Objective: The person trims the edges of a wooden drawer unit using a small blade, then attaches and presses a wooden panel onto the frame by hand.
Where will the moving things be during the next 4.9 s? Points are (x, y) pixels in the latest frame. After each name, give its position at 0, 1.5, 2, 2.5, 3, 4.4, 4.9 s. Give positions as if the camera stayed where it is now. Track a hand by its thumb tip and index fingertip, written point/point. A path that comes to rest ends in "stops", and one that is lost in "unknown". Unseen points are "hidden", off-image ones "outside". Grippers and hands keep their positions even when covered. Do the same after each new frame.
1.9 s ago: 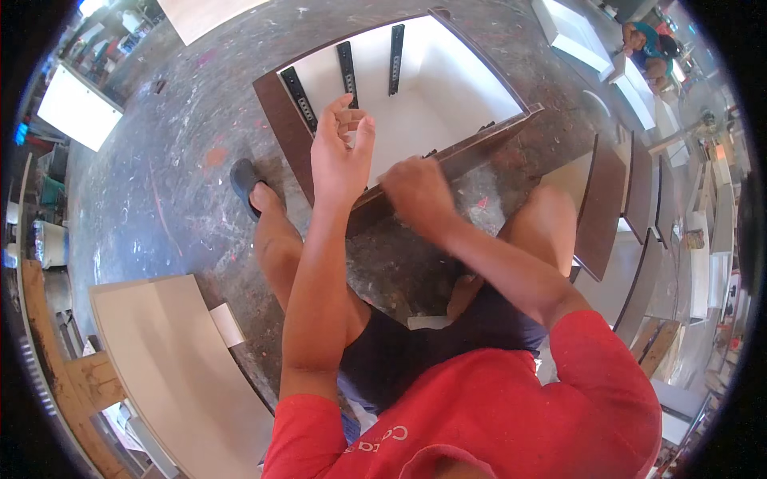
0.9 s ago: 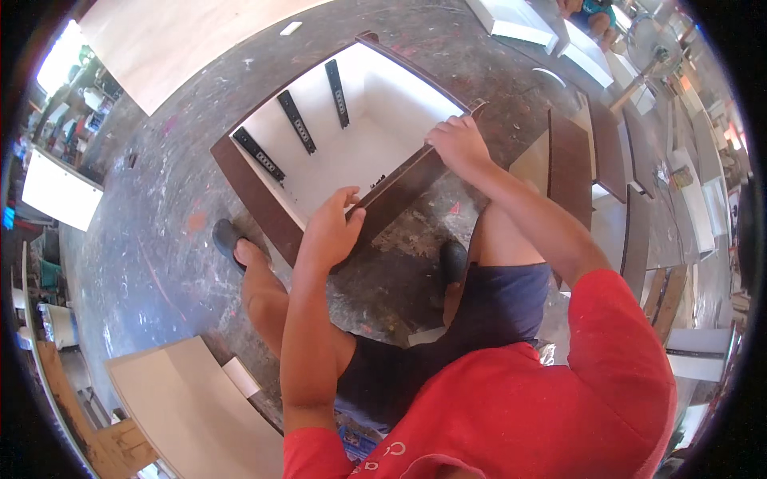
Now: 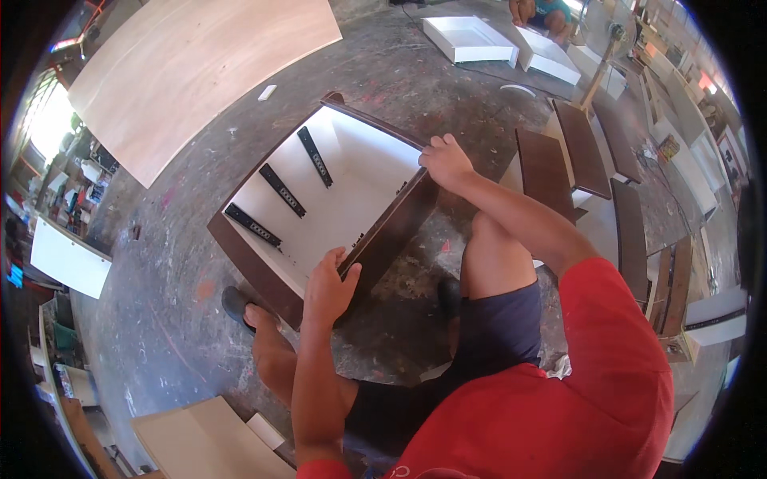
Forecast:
left hand: (357, 266)/(341, 250) (281, 254)/(265, 245) (310, 262)/(295, 247) (351, 271)/(336, 254) (334, 281)/(324, 275) (297, 266)/(298, 257) (358, 268)/(351, 248)
right hand: (429, 170)/(429, 171) (337, 289)/(330, 289) (365, 250)/(358, 249) (436, 164)/(432, 166) (433, 165)/(432, 167) (339, 280)/(338, 278) (416, 181)/(414, 181)

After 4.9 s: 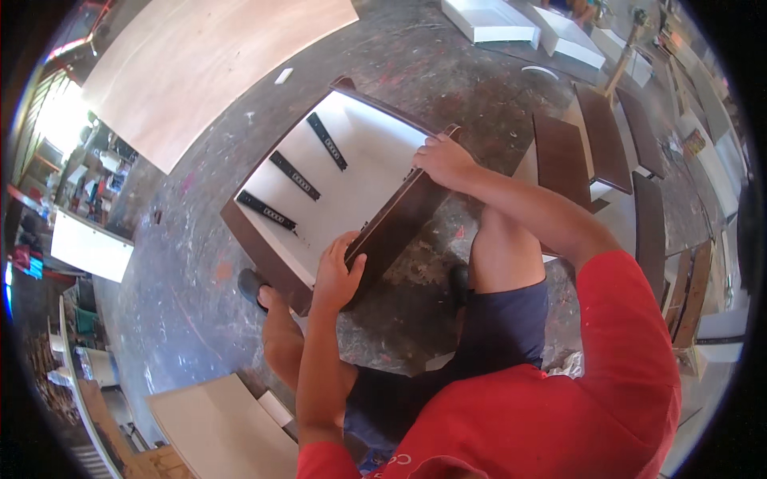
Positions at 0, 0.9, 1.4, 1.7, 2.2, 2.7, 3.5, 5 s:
small blue-handled blade: hidden hidden hidden (369, 135) (381, 132) (450, 131) (456, 135) (458, 135)
left hand: (363, 255)/(356, 235) (409, 211)/(404, 180) (425, 181)/(427, 148) (439, 168)/(440, 135) (427, 176)/(432, 143) (369, 241)/(362, 221) (377, 240)/(369, 217) (380, 241)/(369, 216)
right hand: (425, 166)/(424, 167) (361, 192)/(357, 189) (359, 156)/(356, 149) (380, 145)/(379, 123) (383, 139)/(383, 123) (445, 127)/(447, 130) (452, 128)/(457, 136) (451, 129)/(459, 136)

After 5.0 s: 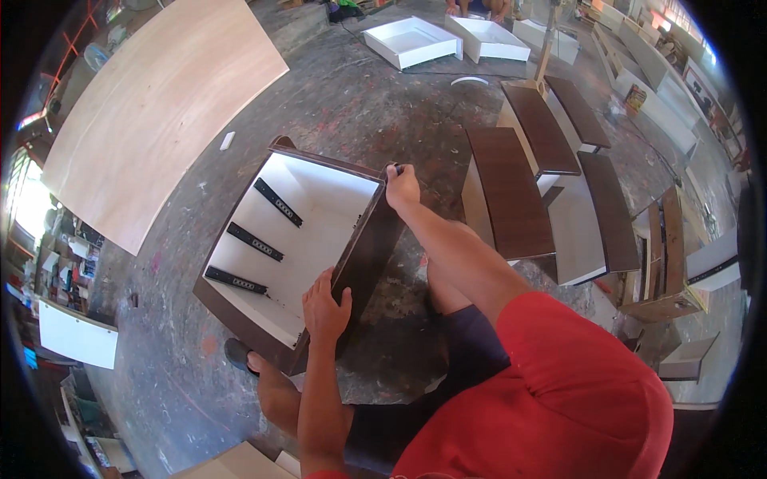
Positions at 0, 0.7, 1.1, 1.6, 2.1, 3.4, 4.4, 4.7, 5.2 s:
small blue-handled blade: (398, 169) (397, 170) (393, 173) (385, 176) (385, 169) (402, 128) (399, 128) (404, 132) (382, 178)
left hand: (345, 290)/(330, 269) (345, 289)/(328, 267) (344, 288)/(328, 266) (343, 289)/(328, 268) (343, 289)/(329, 267) (383, 178)/(381, 179) (386, 184)/(390, 172) (386, 198)/(394, 174) (361, 266)/(364, 224)
right hand: (389, 166)/(399, 169) (388, 167)/(397, 174) (386, 168)/(394, 178) (391, 163)/(394, 174) (391, 159)/(393, 171) (417, 123)/(401, 130) (413, 122)/(398, 130) (412, 123)/(402, 134) (384, 166)/(384, 180)

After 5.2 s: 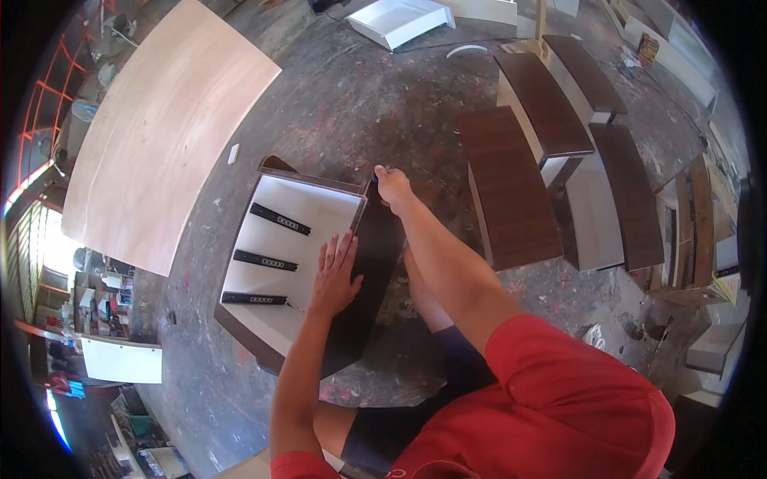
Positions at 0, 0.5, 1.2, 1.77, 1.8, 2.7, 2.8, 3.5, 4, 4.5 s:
brown drawer unit with white interior: (309, 266) (309, 266) (309, 266) (306, 266) (303, 270) (300, 253) (299, 256) (307, 256) (303, 257) (312, 252)
small blue-handled blade: (376, 178) hidden hidden (358, 190) (354, 192) (332, 219) (332, 222) (338, 167) (332, 194) (337, 170)
left hand: (360, 277)/(354, 237) (354, 301)/(349, 264) (324, 300)/(317, 279) (258, 317)/(235, 322) (259, 318)/(237, 321) (257, 338)/(264, 332) (259, 341)/(265, 333) (293, 344)/(310, 334) (282, 345)/(306, 336) (323, 324)/(349, 316)
right hand: (376, 166)/(380, 179) (382, 160)/(383, 169) (370, 176)/(382, 177) (352, 182)/(367, 180) (349, 183)/(365, 181) (330, 208)/(333, 216) (329, 210)/(333, 218) (328, 161)/(331, 165) (324, 186)/(338, 184) (327, 161)/(341, 159)

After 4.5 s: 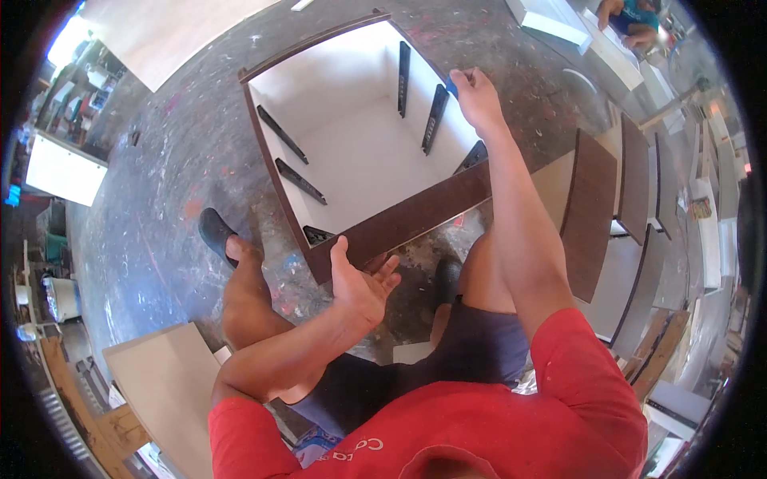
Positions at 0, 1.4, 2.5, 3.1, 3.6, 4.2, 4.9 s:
small blue-handled blade: (452, 87) (449, 98) (437, 77) (386, 164) (389, 178) (390, 170) (400, 167)
left hand: (341, 237)/(369, 241) (439, 260)/(445, 202) (386, 222)/(371, 200) (368, 233)/(345, 229) (374, 233)/(344, 227) (367, 231)/(340, 229) (365, 234)/(339, 229)
right hand: (453, 72)/(460, 80) (436, 100)/(446, 88) (426, 88)/(420, 67) (394, 177)/(379, 170) (396, 189)/(381, 180) (396, 178)/(380, 169) (406, 171)/(395, 171)

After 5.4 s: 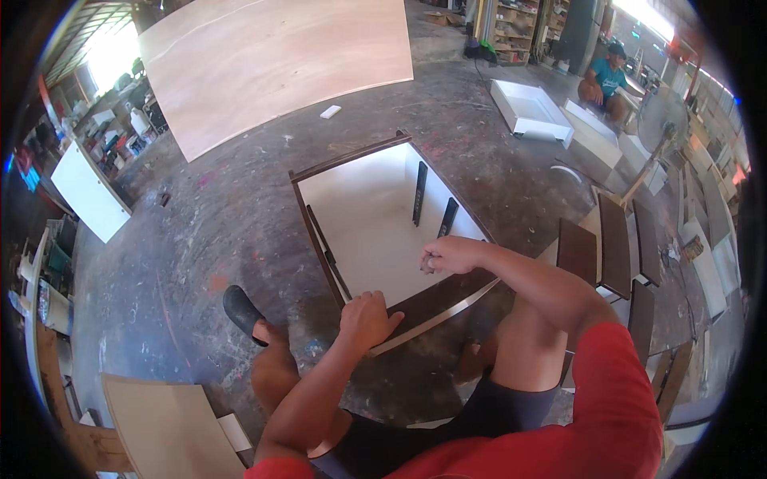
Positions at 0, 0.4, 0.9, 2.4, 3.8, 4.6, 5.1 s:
left hand: (401, 314)/(377, 308) (401, 314)/(382, 307) (404, 316)/(383, 308) (403, 318)/(383, 308) (405, 316)/(394, 302) (408, 316)/(402, 298) (410, 317)/(405, 298)

